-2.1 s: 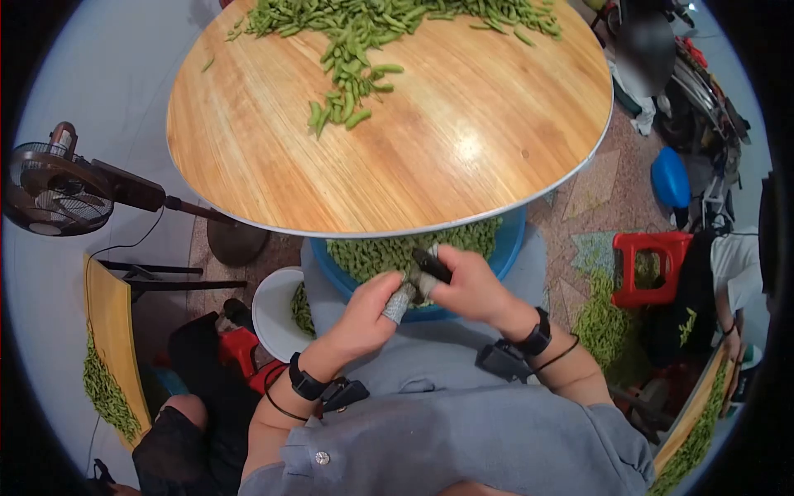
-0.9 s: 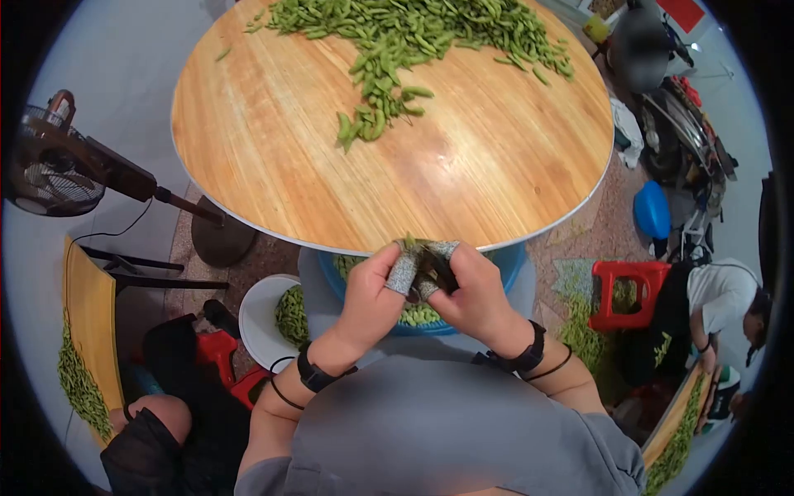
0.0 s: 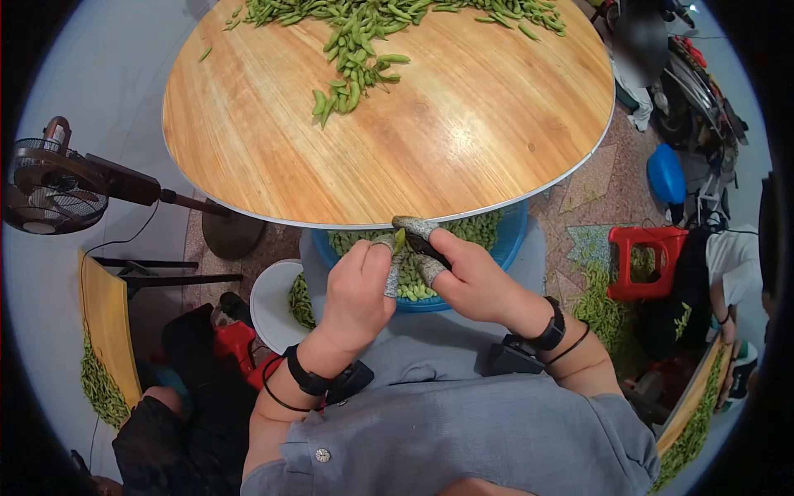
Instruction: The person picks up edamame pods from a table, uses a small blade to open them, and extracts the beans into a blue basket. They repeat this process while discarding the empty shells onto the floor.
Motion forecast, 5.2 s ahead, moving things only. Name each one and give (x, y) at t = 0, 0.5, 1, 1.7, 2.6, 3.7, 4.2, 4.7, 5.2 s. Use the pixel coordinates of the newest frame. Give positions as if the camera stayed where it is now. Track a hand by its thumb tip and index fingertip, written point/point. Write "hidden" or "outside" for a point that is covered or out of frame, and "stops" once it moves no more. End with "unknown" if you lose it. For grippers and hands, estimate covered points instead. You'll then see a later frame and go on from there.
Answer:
small black blade: (426, 248) (434, 257) (457, 263) (446, 249) (469, 251) (410, 152) (436, 236) (437, 238) (451, 249)
green edamame pod: (399, 239) (410, 253) (418, 249) (421, 271) (403, 250) hidden hidden hidden hidden
green edamame pod: hidden hidden hidden hidden hidden (372, 175) (404, 224) (413, 238) (422, 245)
left hand: (391, 264)/(384, 260) (416, 274)/(413, 252) (431, 261)/(429, 253) (416, 287)/(428, 279) (387, 260)/(398, 256) (330, 242)/(336, 216) (396, 238)/(403, 242) (405, 253)/(405, 244) (419, 263)/(411, 251)
right hand: (431, 268)/(410, 238) (434, 277)/(409, 260) (454, 277)/(432, 248) (430, 266)/(432, 255) (471, 262)/(472, 248) (403, 174)/(391, 148) (440, 253)/(416, 220) (438, 258)/(416, 243) (456, 269)/(432, 258)

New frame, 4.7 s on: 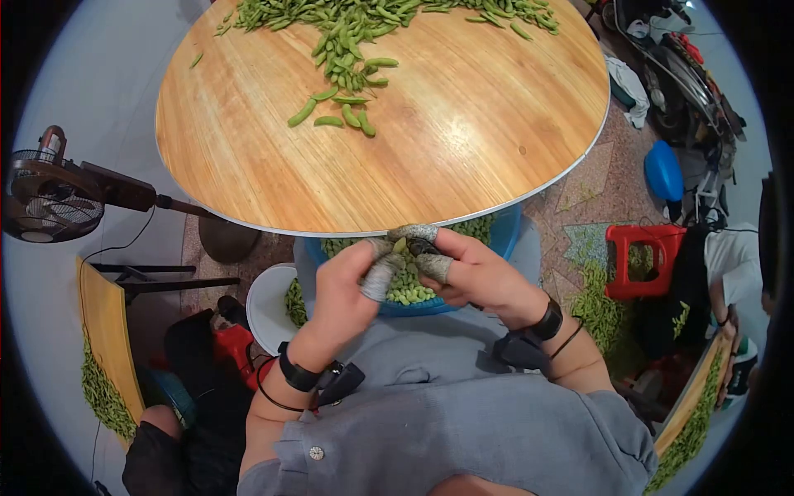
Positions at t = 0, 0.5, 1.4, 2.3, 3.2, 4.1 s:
small black blade: (423, 247) (437, 257) (416, 281) (420, 258) (414, 213) (432, 251)
green edamame pod: (399, 247) (409, 254) (403, 293) (394, 275) hidden hidden
green edamame pod: (366, 124) (366, 124) (366, 124) (366, 124) (379, 226) (407, 244)
left hand: (391, 262)/(391, 253) (406, 271)/(398, 259) (396, 307)/(401, 314) (381, 279)/(385, 279) (346, 239)/(344, 219) (395, 261)/(394, 255)
right hand: (424, 267)/(402, 251) (443, 278)/(419, 266) (419, 295)/(424, 275) (414, 272)/(408, 259) (406, 230)/(403, 214) (436, 269)/(411, 242)

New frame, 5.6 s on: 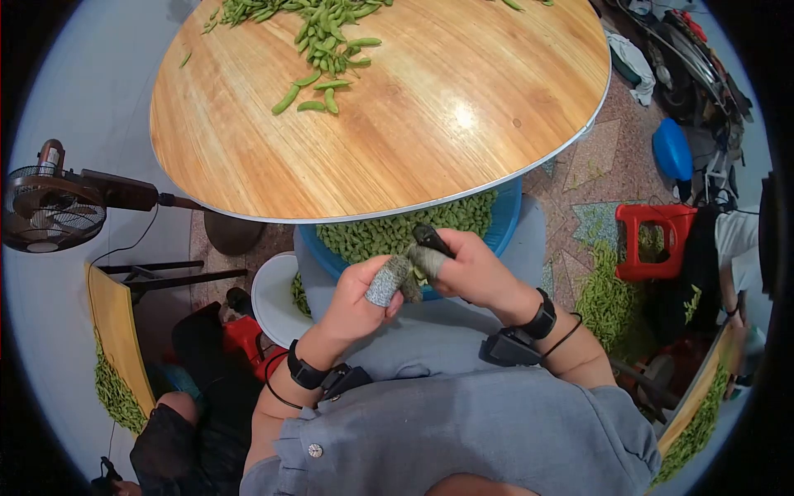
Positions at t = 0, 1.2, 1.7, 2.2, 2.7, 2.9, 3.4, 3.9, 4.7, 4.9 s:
small black blade: (432, 241) (414, 255) (408, 257) (410, 255) (427, 224) (432, 225) (426, 242) (422, 242) (350, 149) (371, 219)
green edamame pod: (411, 268) (358, 237) (377, 247) (381, 253) (399, 260) (405, 255) (408, 257) (352, 258) hidden hidden
green edamame pod: (331, 100) (331, 100) (331, 100) (331, 100) (331, 100) (331, 100) (331, 100) (331, 100) (327, 152) (339, 199)
left hand: (398, 277)/(409, 281) (365, 259)/(377, 253) (380, 268)/(376, 264) (367, 261)/(380, 275) (402, 274)/(401, 279) (403, 269)/(400, 264) (400, 280)/(407, 284) (346, 279)/(356, 269) (307, 237)/(316, 217) (333, 225)/(346, 211)
right hand: (418, 259)/(421, 266) (407, 273)/(400, 251) (416, 276)/(388, 243) (408, 268)/(384, 252) (405, 241)/(403, 245) (414, 238)/(412, 245) (413, 271)/(420, 252) (427, 252)/(428, 237) (336, 172)/(335, 148) (364, 230)/(352, 199)

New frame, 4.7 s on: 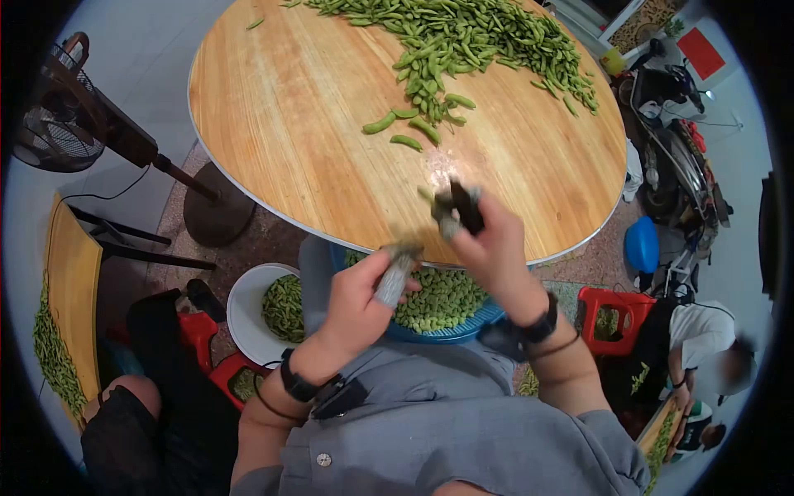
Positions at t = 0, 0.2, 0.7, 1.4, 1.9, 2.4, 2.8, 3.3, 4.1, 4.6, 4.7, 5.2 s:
small black blade: (465, 207) (467, 273) (463, 283) (483, 295) (482, 310) (472, 311) (466, 296) (475, 285) (457, 300) (449, 297) (445, 299) (486, 271)
green edamame pod: (428, 197) (428, 245) (435, 268) (451, 293) (461, 300) (448, 311) (441, 313) (442, 299) (427, 305) (425, 307) (421, 308) (308, 319)
left hand: (401, 274)/(411, 257) (431, 270)/(443, 259) (435, 287)/(437, 278) (464, 298)/(462, 291) (456, 306)/(458, 313) (450, 305)/(454, 312) (442, 315)/(451, 312) (442, 299)/(442, 299) (430, 292)/(433, 301) (425, 299)/(428, 308) (426, 301)/(429, 309) (300, 306)/(296, 298)
right hand: (445, 222)/(449, 200) (456, 280)/(454, 252) (466, 305)/(452, 259) (483, 309)/(461, 291) (481, 324)/(467, 303) (472, 324)/(459, 312) (457, 304)/(453, 294) (463, 293)/(461, 285) (448, 306)/(451, 303) (443, 313)/(444, 307) (441, 314)/(443, 304) (475, 285)/(471, 277)

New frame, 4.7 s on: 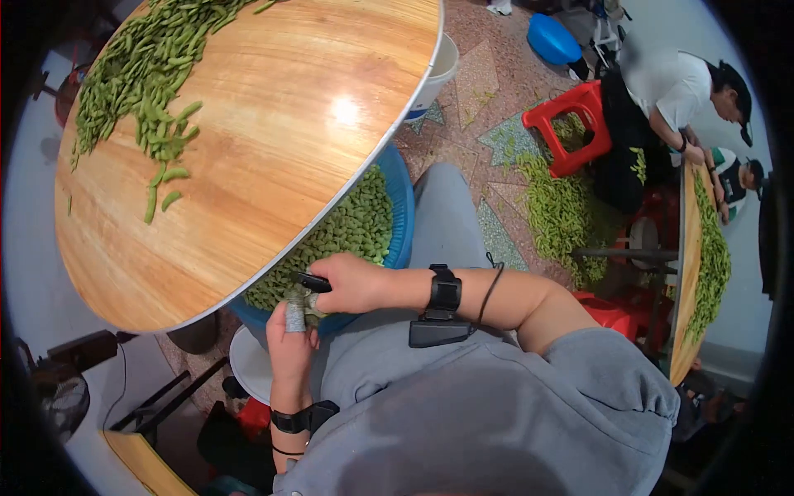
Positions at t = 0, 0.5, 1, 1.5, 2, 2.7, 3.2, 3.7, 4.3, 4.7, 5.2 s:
small black blade: (314, 281) (270, 263) (165, 218) (264, 269) (291, 293) (289, 302) (303, 292) (313, 289) (321, 274) stops
green edamame pod: (305, 304) (252, 373) hidden hidden hidden hidden hidden hidden hidden hidden hidden
green edamame pod: (171, 198) (171, 198) (212, 243) (272, 297) (270, 294) (284, 310) (292, 301) (296, 293) (320, 294) (323, 297) (326, 303)
left hand: (295, 300)/(307, 302) (238, 369)/(232, 365) (230, 351)/(222, 342) (249, 324)/(264, 315) (265, 320)/(265, 309) (280, 316)/(283, 311) (295, 316)/(283, 313) (299, 309)/(299, 311) (320, 317)/(331, 309) (318, 327)/(328, 314) (321, 328)/(331, 317)
right hand: (319, 300)/(320, 286) (268, 288)/(269, 277) (175, 232)/(181, 214) (262, 296)/(254, 290) (306, 304)/(277, 298) (301, 311)/(278, 312) (314, 305)/(300, 307) (335, 300)/(310, 305) (330, 290)/(327, 269) (330, 283)/(321, 266) (332, 291)/(324, 275)

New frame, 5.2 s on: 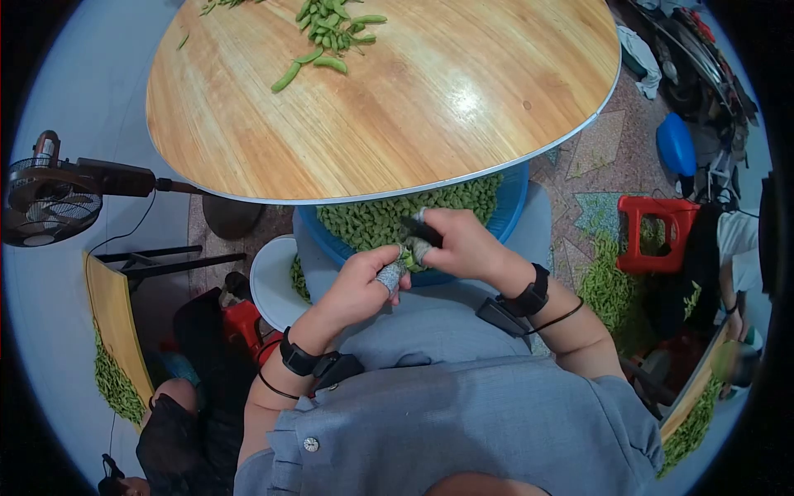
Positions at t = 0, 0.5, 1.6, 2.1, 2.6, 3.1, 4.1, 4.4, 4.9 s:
small black blade: (423, 231) (420, 239) (328, 57) (387, 179) (398, 189) (406, 210) (439, 219) (411, 247) (437, 218)
green edamame pod: (330, 62) (330, 62) (325, 61) (350, 160) (369, 177) (386, 210) (409, 240) (402, 263) (391, 245)
left hand: (392, 277)/(407, 273) (387, 268)/(398, 262) (286, 265)/(283, 261) (344, 183)/(356, 171) (358, 203)/(369, 214) (371, 231)/(373, 223) (388, 259)/(395, 263) (388, 283)/(396, 281) (372, 265)/(375, 266)
right hand: (423, 250)/(424, 232) (424, 253)/(426, 242) (330, 71)/(342, 55) (372, 206)/(368, 161) (397, 210)/(370, 176) (421, 242)/(377, 209) (419, 240)/(415, 227) (413, 268)/(419, 247) (441, 234)/(441, 215)

